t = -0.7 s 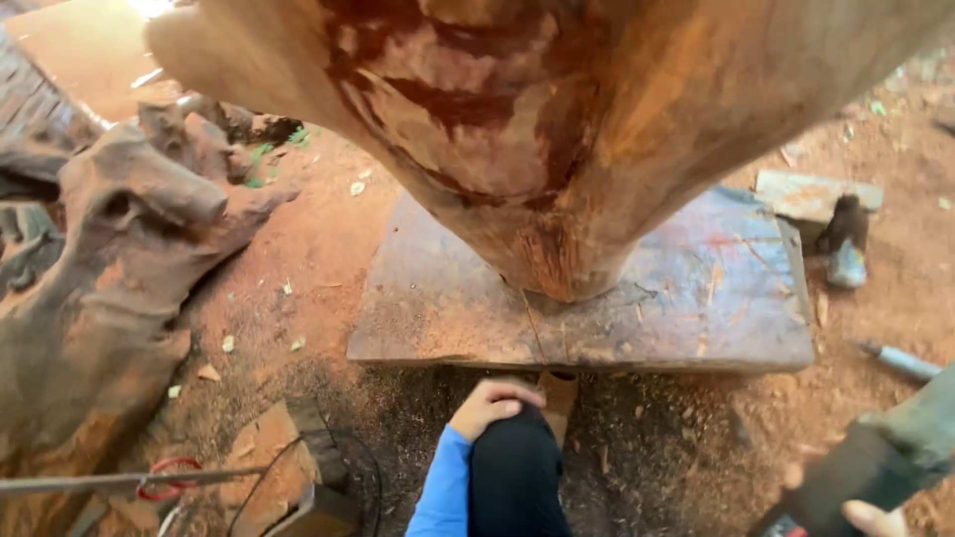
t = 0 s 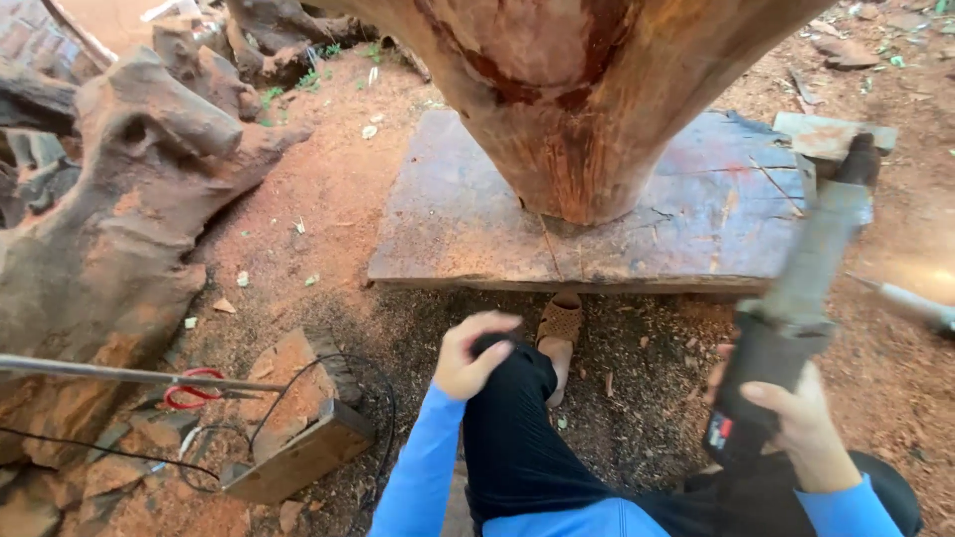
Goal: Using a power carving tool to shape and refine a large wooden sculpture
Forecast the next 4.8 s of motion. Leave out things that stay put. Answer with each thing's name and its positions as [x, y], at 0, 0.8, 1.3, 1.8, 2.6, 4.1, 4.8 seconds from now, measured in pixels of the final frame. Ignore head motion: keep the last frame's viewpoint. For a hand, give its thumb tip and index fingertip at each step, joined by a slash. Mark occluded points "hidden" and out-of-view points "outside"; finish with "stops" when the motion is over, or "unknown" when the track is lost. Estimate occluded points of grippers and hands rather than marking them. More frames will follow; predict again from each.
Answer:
dark green and grey power carving grinder: [782, 325] [659, 259] [655, 194] [647, 196] [656, 206] [680, 219] [678, 222]
left hand: [511, 340]/[519, 320] [662, 166]/[647, 164] [681, 79]/[680, 94] [673, 84]/[696, 87] [675, 95]/[700, 87] [677, 113]/[695, 97] [679, 116]/[692, 101]
right hand: [744, 390]/[724, 350] [687, 377]/[706, 282] [652, 322]/[705, 240] [639, 320]/[697, 239] [653, 329]/[706, 243] [697, 342]/[732, 253] [697, 344]/[731, 254]

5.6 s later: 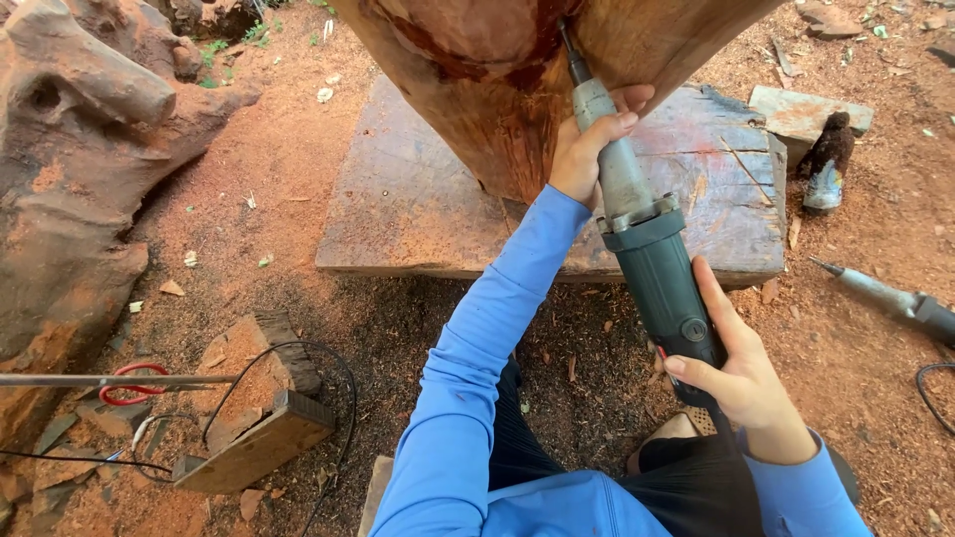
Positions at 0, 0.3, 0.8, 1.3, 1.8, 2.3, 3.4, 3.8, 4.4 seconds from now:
left hand: [632, 117]/[647, 96] [629, 122]/[645, 104] [633, 124]/[643, 109] [635, 121]/[635, 120] [634, 121]/[642, 112] [634, 124]/[637, 118] [634, 130]/[642, 114] [634, 131]/[640, 115] [630, 130]/[635, 123]
right hand: [669, 362]/[698, 262] [679, 361]/[701, 258] [690, 355]/[708, 254] [694, 351]/[710, 251] [696, 351]/[713, 251] [693, 352]/[711, 252] [686, 357]/[706, 259] [683, 358]/[704, 261] [678, 358]/[700, 263]

